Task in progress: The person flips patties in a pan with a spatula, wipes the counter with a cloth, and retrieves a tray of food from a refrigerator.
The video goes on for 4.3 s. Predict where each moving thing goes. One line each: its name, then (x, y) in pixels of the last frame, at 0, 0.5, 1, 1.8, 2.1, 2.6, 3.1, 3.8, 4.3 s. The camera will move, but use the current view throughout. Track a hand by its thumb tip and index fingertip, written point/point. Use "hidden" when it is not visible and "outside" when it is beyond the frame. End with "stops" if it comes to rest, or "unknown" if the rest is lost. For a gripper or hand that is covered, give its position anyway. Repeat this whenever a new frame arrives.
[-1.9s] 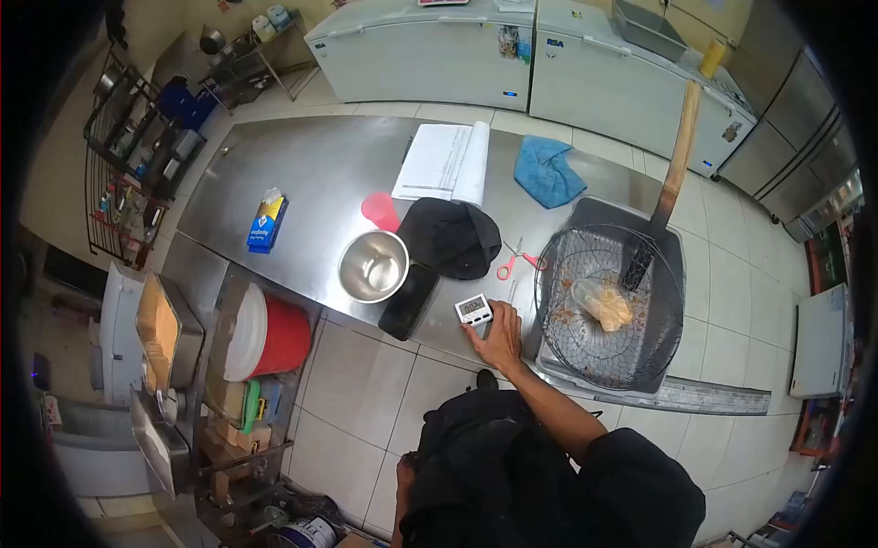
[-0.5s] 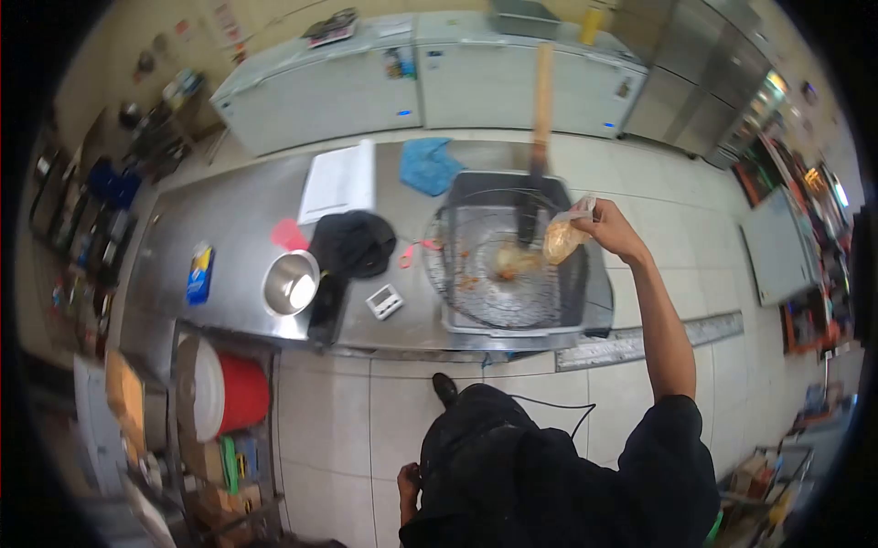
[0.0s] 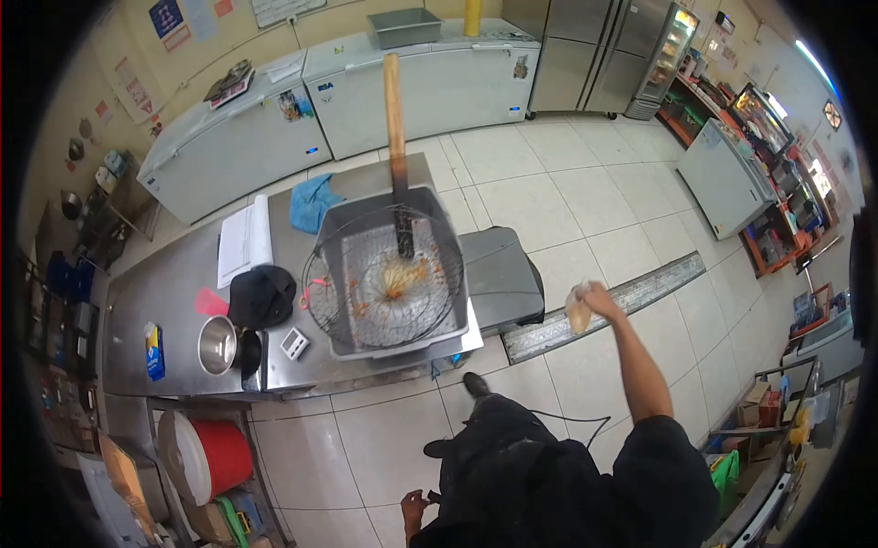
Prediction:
small clear plastic bag of food scraps: (579, 311) (542, 299) (533, 308) hidden hidden hidden hidden hidden hidden
gray trash bin lid: (497, 278) (497, 278) (487, 272) (498, 248) (499, 263) hidden hidden hidden hidden
left hand: (421, 493)/(420, 488) (496, 451)/(488, 441) (527, 435)/(518, 434) (542, 424)/(534, 423) (553, 438)/(545, 438) (568, 488)/(558, 493) (609, 465)/(608, 462) (500, 544)/(498, 545) outside
right hand: (578, 293)/(580, 295) (545, 285)/(544, 294) (532, 296)/(531, 298) (539, 262)/(525, 253) (543, 280)/(530, 271) (487, 462)/(471, 455) (420, 526)/(405, 519) (217, 368)/(225, 365) (239, 481)/(243, 475)

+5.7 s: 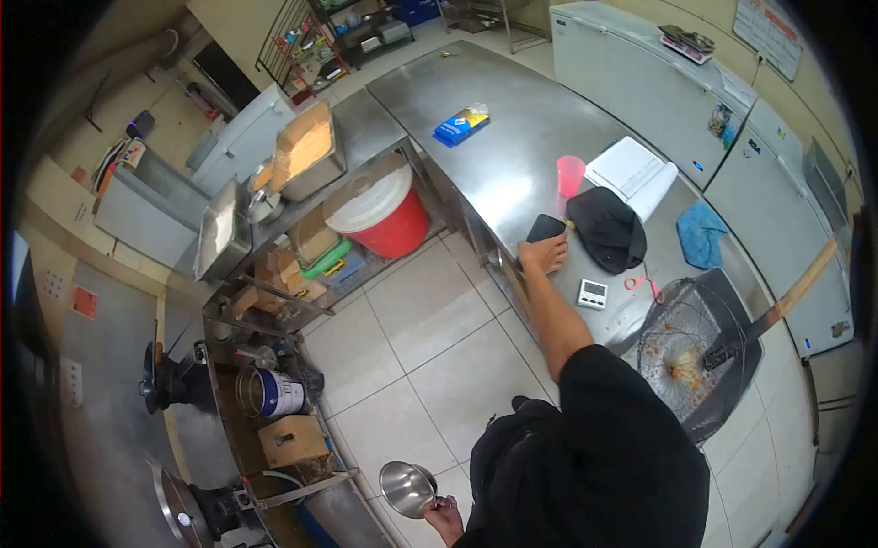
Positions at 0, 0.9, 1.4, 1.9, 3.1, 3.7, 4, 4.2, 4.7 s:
small steel bowl: (407, 489) (416, 469) (422, 478) (428, 483) outside outside outside stops
black smartphone: (545, 233) (544, 246) (544, 249) (528, 264) hidden hidden hidden hidden hidden
left hand: (429, 500)/(433, 503) (437, 483)/(440, 485) (444, 490)/(447, 492) (450, 493)/(455, 489) outside outside outside outside unknown
right hand: (526, 244)/(568, 236) (539, 270)/(566, 235) (539, 273)/(564, 242) (483, 270)/(484, 267) outside outside outside outside outside

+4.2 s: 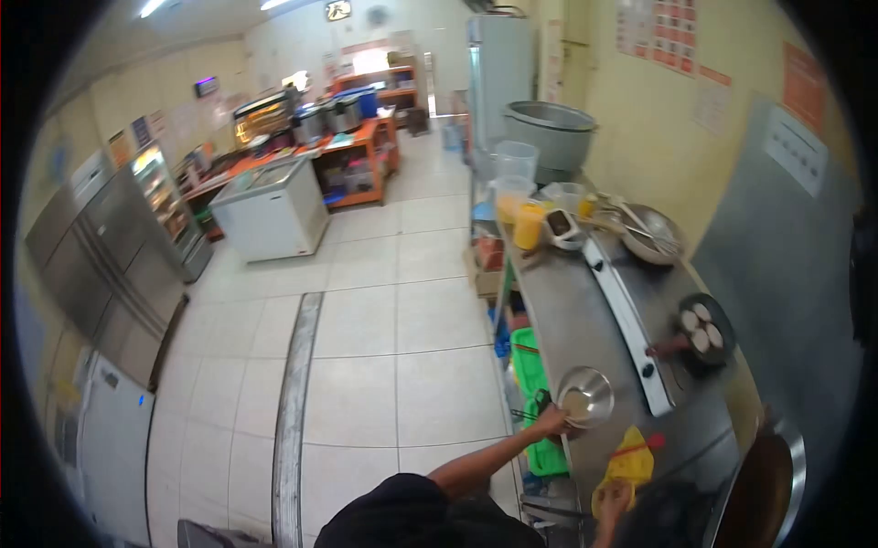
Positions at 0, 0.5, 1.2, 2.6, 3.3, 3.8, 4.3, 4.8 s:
small steel bowl: (584, 397) (594, 362) (598, 349) stops
red silicone spatula: (641, 445) (653, 444) (699, 376) (707, 346) (718, 337) (730, 318) (738, 337) (730, 352)
left hand: (569, 420)/(569, 416) (578, 373)/(570, 372) (669, 332)/(668, 346) (674, 334)/(672, 344) (692, 308)/(691, 315) (680, 313)/(679, 318) (681, 330)/(674, 337) (680, 334)/(673, 338)
right hand: (610, 484)/(614, 481) (639, 442)/(654, 436) (693, 380)/(702, 372) (713, 345)/(713, 343) (727, 332)/(725, 332) (735, 315)/(735, 316) (740, 336)/(742, 336) (731, 352)/(735, 352)

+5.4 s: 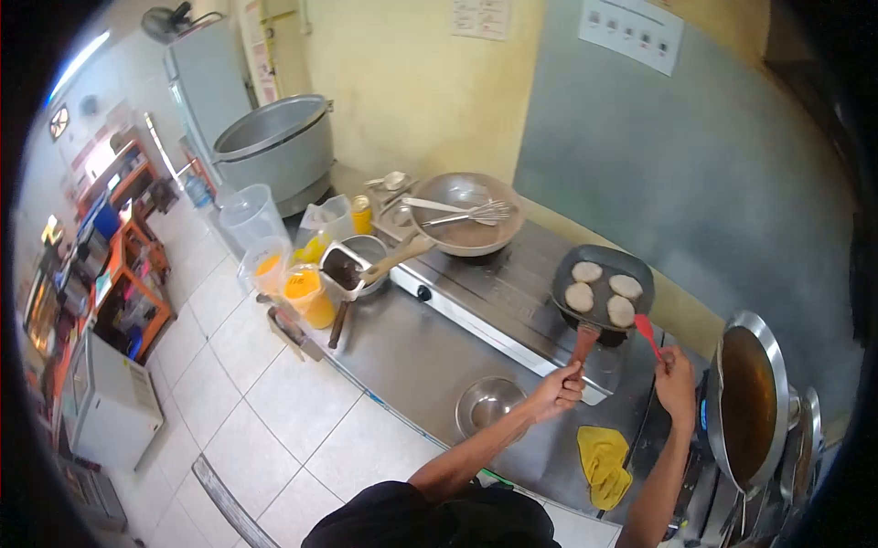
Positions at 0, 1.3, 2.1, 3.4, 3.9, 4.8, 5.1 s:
red silicone spatula: (650, 337) (667, 362) (664, 381) (654, 401) (609, 319) (598, 281) (614, 265)
square grill pan with wooden handle: (602, 289) (622, 292) (625, 293) (620, 296) (618, 293) stops
left hand: (577, 362)/(580, 376) (590, 374)/(588, 387) (588, 355)/(592, 367) (583, 357)/(594, 371) (588, 371)/(588, 365) stops
right hand: (664, 363)/(664, 353) (675, 394)/(677, 382) (669, 411)/(671, 403) (653, 428)/(656, 417) (613, 333)/(611, 326) (609, 293)/(606, 289) (621, 276)/(620, 273)

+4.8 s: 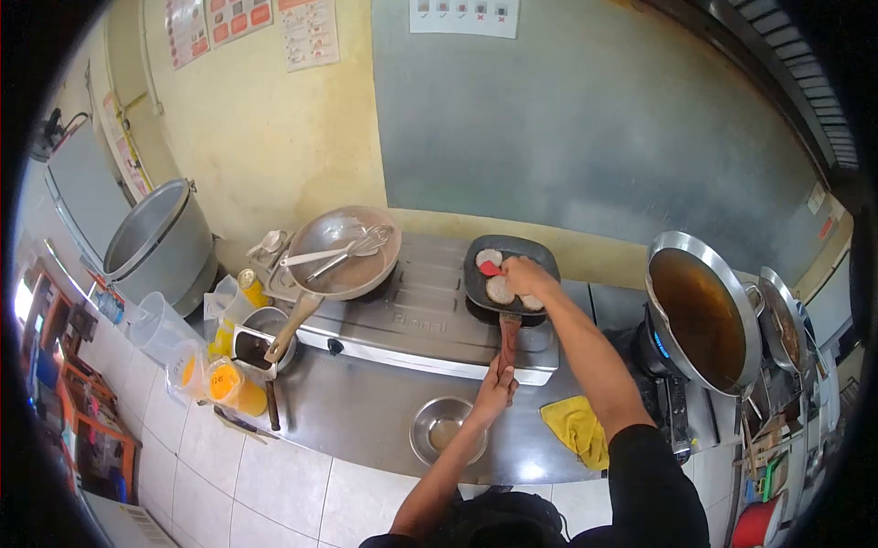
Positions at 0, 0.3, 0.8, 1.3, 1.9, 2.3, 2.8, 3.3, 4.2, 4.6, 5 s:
red silicone spatula: (497, 270) (507, 249) (502, 255) (509, 282) (500, 267) (503, 268) (511, 278) (586, 328) (608, 364) (606, 379) (596, 402)
left hand: (512, 367)/(509, 354) (512, 367)/(508, 354) (509, 366)/(509, 359) (510, 360)/(511, 366) (514, 367)/(517, 370) (512, 371)/(515, 373) (508, 362)/(514, 371) (514, 340)/(518, 353) (507, 364)/(514, 370) (510, 357)/(515, 366) (513, 354)/(518, 362)
right hand: (512, 278)/(508, 275) (518, 257)/(516, 254) (515, 259)/(514, 258) (523, 283)/(522, 279) (514, 276)/(514, 271) (513, 273)/(509, 270) (527, 282)/(523, 277) (604, 356)/(601, 348) (620, 394)/(619, 383) (617, 407)/(616, 398) (600, 426)/(600, 417)

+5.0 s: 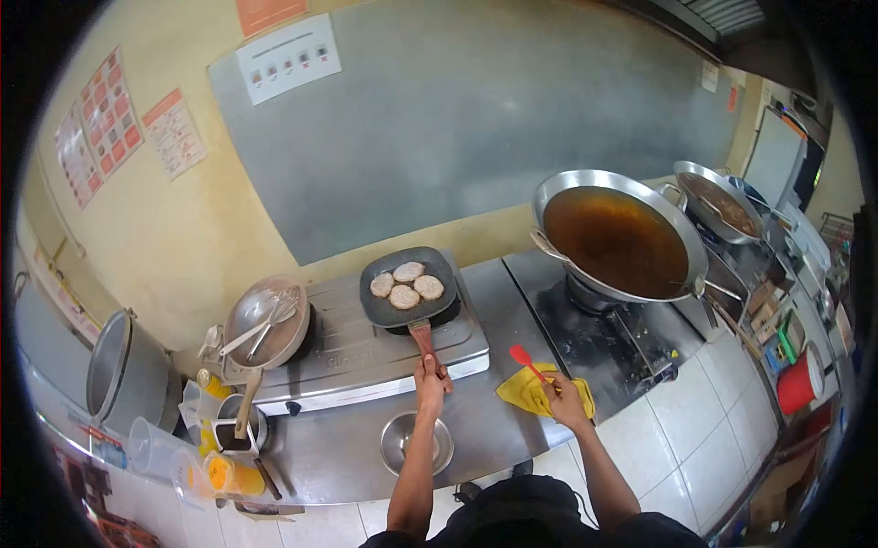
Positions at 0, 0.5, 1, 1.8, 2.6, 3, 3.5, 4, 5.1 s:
red silicone spatula: (531, 366) (483, 403) hidden hidden hidden hidden hidden hidden (727, 403)
square grill pan with wooden handle: (407, 286) (428, 290) (456, 303) stops
left hand: (427, 355)/(437, 360) (430, 359)/(432, 358) (576, 483)/(570, 467) (645, 537)/(639, 536) (766, 471)/(762, 473) (769, 467)/(766, 471) (804, 405)/(802, 406) (798, 421)/(796, 425) unknown
right hand: (545, 386)/(543, 377) (501, 436)/(500, 418) (591, 521)/(588, 517) outside unknown

